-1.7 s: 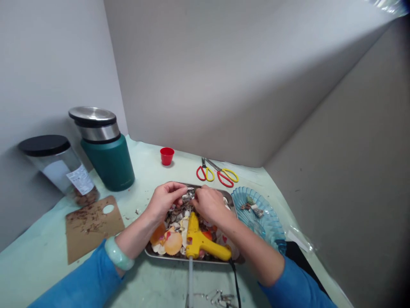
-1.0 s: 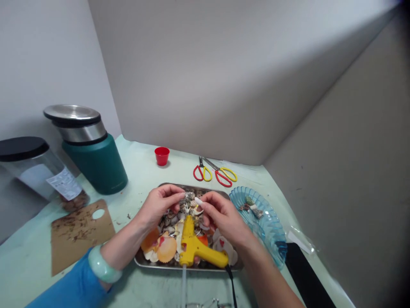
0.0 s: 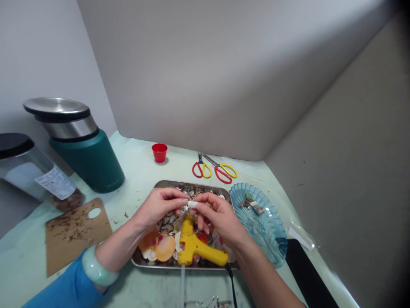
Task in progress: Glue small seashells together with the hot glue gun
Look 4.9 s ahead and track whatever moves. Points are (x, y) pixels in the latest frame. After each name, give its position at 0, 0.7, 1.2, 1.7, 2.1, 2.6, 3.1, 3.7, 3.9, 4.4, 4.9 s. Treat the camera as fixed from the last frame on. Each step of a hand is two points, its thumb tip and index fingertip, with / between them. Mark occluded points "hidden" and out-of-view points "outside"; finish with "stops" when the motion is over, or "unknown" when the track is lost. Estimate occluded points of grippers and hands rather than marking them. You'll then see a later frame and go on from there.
left hand: (188, 202)/(188, 199) (188, 202)/(189, 199) (192, 204)/(192, 204) (191, 205)/(192, 207) (189, 203)/(190, 205) (189, 206)/(192, 199) (190, 205)/(191, 207) (190, 204)/(190, 208) (190, 205)/(191, 208) (191, 205)/(192, 199) (188, 202)/(191, 202)
right hand: (195, 204)/(194, 204) (196, 202)/(192, 203) (198, 204)/(192, 203) (198, 206)/(192, 204) (199, 207)/(193, 202) (198, 205)/(194, 205) (198, 206)/(194, 205) (198, 207)/(194, 205) (199, 206)/(194, 206) (199, 204)/(198, 207) (197, 207)/(195, 212)

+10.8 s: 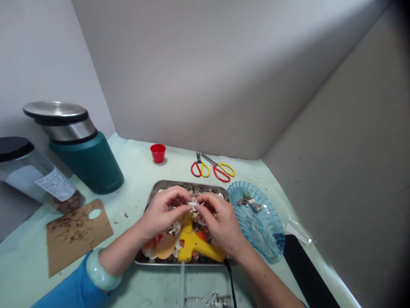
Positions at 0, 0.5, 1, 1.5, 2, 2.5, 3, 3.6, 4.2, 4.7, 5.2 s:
right hand: (198, 205)/(196, 205) (198, 206)/(196, 206) (198, 206)/(195, 204) (197, 206)/(194, 205) (198, 207)/(192, 204) (200, 204)/(196, 200) (199, 207)/(194, 203) (198, 207)/(195, 202) (198, 204)/(198, 206) (195, 210)/(194, 214) (193, 215)/(192, 204)

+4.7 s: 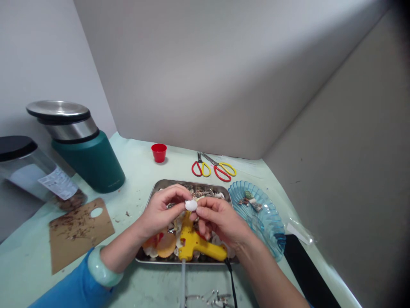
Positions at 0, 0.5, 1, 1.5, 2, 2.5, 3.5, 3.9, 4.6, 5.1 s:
yellow hot glue gun: (191, 240) (191, 240) (191, 240) (191, 240) (191, 240) (191, 240) (191, 240) (189, 237) (218, 216) (216, 218)
small white seashell: (191, 205) (191, 205) (191, 204) (191, 204) (193, 204) (188, 201) (183, 194) (179, 187) (179, 188) (183, 191)
small white seashell: (197, 204) (199, 207) (199, 206) (198, 205) (199, 206) (196, 203) (204, 221) (204, 221) hidden hidden
left hand: (188, 203)/(191, 204) (188, 204)/(190, 206) (184, 202)/(190, 204) (185, 204)/(190, 205) (186, 203)/(191, 205) (186, 200)/(187, 198) (185, 196)/(184, 193) (181, 190)/(180, 188) (181, 190)/(179, 188) (183, 194)/(181, 191)
right hand: (196, 209)/(195, 213) (194, 214)/(193, 203) (194, 213)/(193, 202) (196, 212)/(193, 203) (196, 210)/(193, 202) (198, 209)/(194, 200) (212, 222)/(209, 217) (199, 249)/(197, 234) (222, 226)/(203, 221) (217, 231)/(201, 227)

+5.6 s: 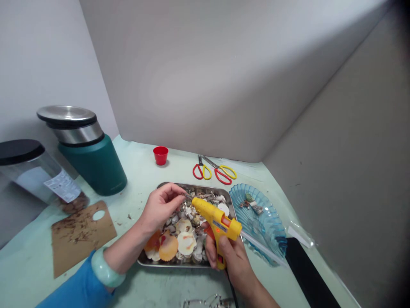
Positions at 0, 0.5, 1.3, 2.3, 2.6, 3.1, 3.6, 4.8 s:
right hand: (218, 234)/(202, 231) (218, 235)/(203, 230) (217, 235)/(203, 234) (217, 237)/(202, 236) (217, 235)/(205, 245) (217, 236)/(203, 238) (216, 237)/(201, 234) (214, 237)/(201, 238)

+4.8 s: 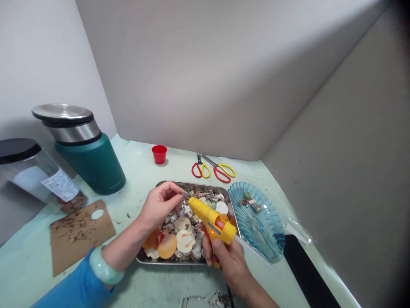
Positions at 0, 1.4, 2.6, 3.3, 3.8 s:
yellow hot glue gun: (214, 223) (213, 224) (213, 224) (211, 226) (189, 241)
small white seashell: (185, 194) (185, 195) (185, 194) (179, 188) (183, 191)
right hand: (213, 235)/(200, 236) (211, 238)/(205, 249) (210, 239)/(205, 250) (206, 242)/(201, 234) (204, 229)/(203, 225)

